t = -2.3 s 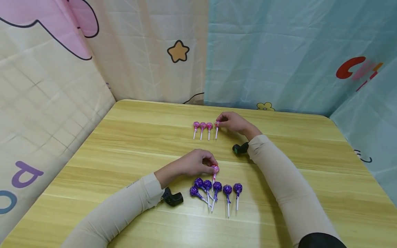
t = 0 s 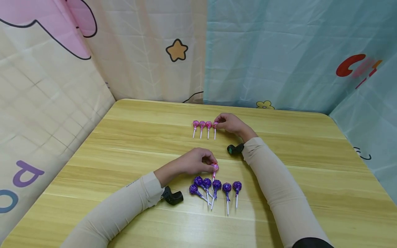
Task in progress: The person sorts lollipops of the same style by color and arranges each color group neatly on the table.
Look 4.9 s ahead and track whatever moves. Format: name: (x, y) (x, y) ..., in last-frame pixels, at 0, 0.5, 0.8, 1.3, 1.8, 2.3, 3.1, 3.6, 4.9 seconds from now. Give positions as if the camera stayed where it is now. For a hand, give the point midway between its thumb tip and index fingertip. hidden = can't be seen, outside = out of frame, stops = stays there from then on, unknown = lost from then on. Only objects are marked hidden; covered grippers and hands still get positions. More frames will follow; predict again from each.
pink lollipop: (215, 172) (214, 172) (214, 172) (214, 172) (214, 172) (215, 172) (215, 172) (214, 172) (217, 158)
right hand: (214, 124) (214, 124) (214, 123) (219, 122) (223, 133) (230, 158) (234, 187) stops

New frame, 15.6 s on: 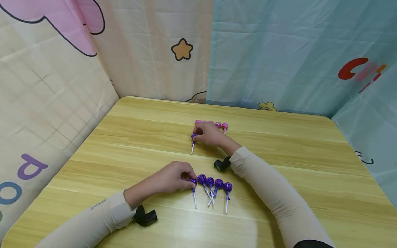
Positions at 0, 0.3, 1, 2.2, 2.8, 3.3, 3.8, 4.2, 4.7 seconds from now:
right hand: (192, 137) (192, 137) (192, 136) (198, 136) (209, 151) (217, 172) (224, 186) (227, 188) (227, 188)

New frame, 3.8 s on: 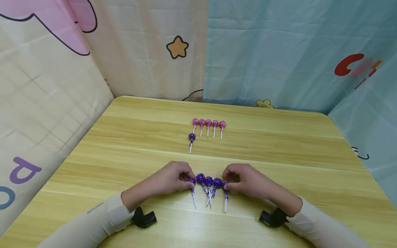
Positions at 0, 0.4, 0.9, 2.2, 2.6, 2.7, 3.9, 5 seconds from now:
purple lollipop: (193, 190) (193, 190) (191, 187) (199, 137) (200, 139) (200, 139) (200, 142) (199, 142)
left hand: (192, 186) (192, 186) (191, 182) (200, 132) (201, 134) (201, 134) (201, 137) (201, 137)

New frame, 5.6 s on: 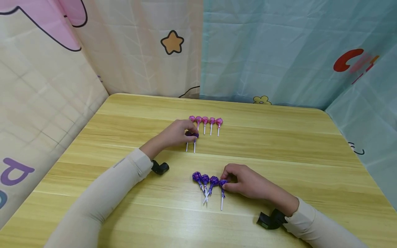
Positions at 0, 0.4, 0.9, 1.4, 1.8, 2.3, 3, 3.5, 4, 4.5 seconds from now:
purple lollipop: (223, 193) (223, 193) (223, 193) (223, 193) (223, 193) (225, 191) (223, 169) (215, 156) (207, 143) (204, 141)
left hand: (196, 138) (198, 150) (199, 167) (199, 180) stops
right hand: (221, 186) (221, 186) (221, 186) (221, 186) (221, 185) (222, 184) (222, 162) (212, 149) (205, 137) (202, 136)

